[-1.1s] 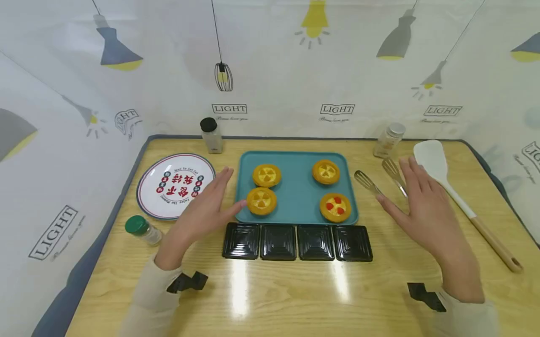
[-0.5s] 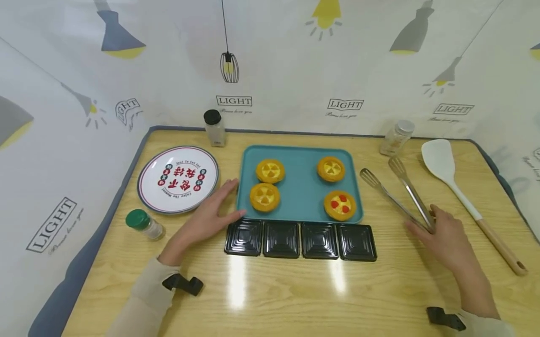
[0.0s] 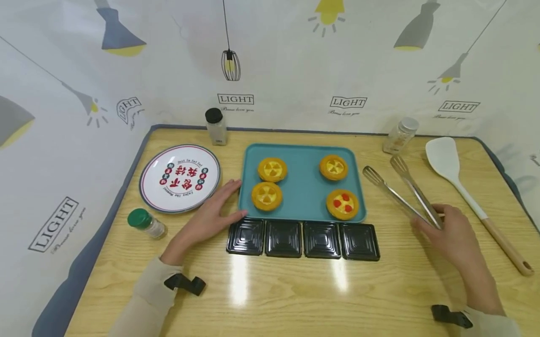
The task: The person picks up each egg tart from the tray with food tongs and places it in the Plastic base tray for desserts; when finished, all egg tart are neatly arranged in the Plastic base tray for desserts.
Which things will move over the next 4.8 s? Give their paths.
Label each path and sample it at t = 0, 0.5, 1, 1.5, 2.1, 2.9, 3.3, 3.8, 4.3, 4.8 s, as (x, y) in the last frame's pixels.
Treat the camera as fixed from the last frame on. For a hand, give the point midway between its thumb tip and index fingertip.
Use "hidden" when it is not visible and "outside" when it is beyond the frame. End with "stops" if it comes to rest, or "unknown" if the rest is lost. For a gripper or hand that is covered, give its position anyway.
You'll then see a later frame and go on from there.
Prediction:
metal food tongs: (407, 198) (421, 195) (401, 225) (398, 226) (395, 226) (338, 225) (297, 238) (293, 240) (310, 219) (366, 185)
egg tart with red fruit: (343, 204) (343, 204) (343, 204) (343, 204) (342, 203) (282, 211) (246, 232) (246, 234) stops
right hand: (416, 210) (429, 213) (413, 233) (407, 234) (404, 235) (355, 234) (314, 239) (311, 240) (327, 224) (377, 197)

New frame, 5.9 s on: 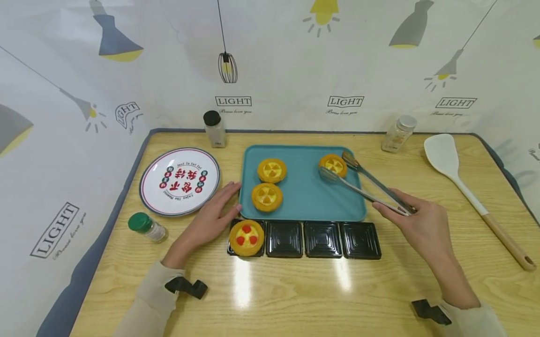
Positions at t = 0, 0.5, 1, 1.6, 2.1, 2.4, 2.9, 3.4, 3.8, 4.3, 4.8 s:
metal food tongs: (370, 188) (371, 188) (365, 190) (339, 239) (337, 242) (336, 242) (338, 227) (330, 182) (309, 177) (305, 179) (304, 179)
egg tart with yellow fruit: (332, 168) (333, 167) (320, 167) (284, 233) (283, 236) stops
right hand: (379, 197) (379, 196) (378, 201) (357, 241) (354, 244) (354, 245) (355, 233) (344, 193) (323, 185) (314, 186) (313, 187)

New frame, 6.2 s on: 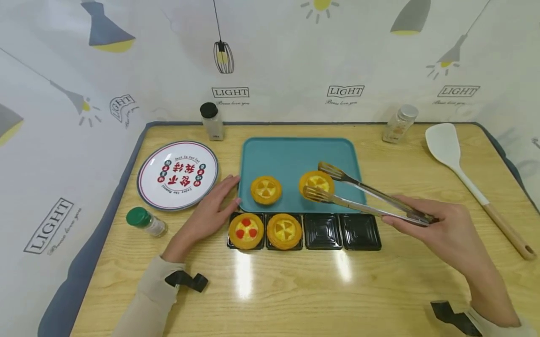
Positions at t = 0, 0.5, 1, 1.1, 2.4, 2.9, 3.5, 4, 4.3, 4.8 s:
metal food tongs: (370, 198) (378, 234) (378, 236) (378, 236) (316, 199) (307, 197) (310, 196) (345, 194) (397, 212) (427, 242)
egg tart with yellow fruit: (316, 185) (320, 224) stops
egg tart with yellow fruit: (266, 190) (266, 190) (266, 190) (266, 190) (266, 190) (266, 190) (267, 187) (296, 175) (344, 188) (364, 215)
right hand: (385, 209) (395, 239) (393, 240) (393, 240) (331, 205) (318, 202) (319, 202) (359, 204) (411, 224) (446, 249)

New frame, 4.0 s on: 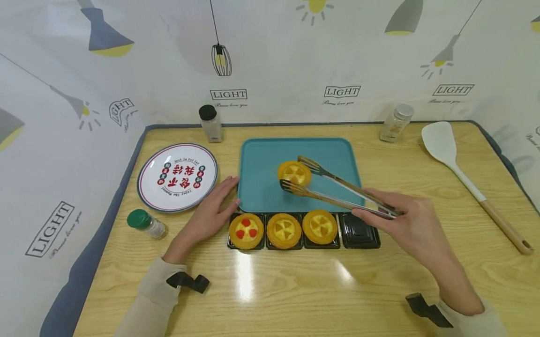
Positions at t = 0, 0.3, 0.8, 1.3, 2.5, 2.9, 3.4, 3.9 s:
metal food tongs: (343, 193) (395, 209) (425, 238) (421, 245) (425, 208) (421, 182) (420, 184) (418, 186)
egg tart with yellow fruit: (294, 175) (342, 187) (363, 214) (360, 222) (359, 226) stops
right hand: (357, 203) (409, 221) (443, 245) (440, 255) (443, 219) (430, 197) (428, 197) (425, 198)

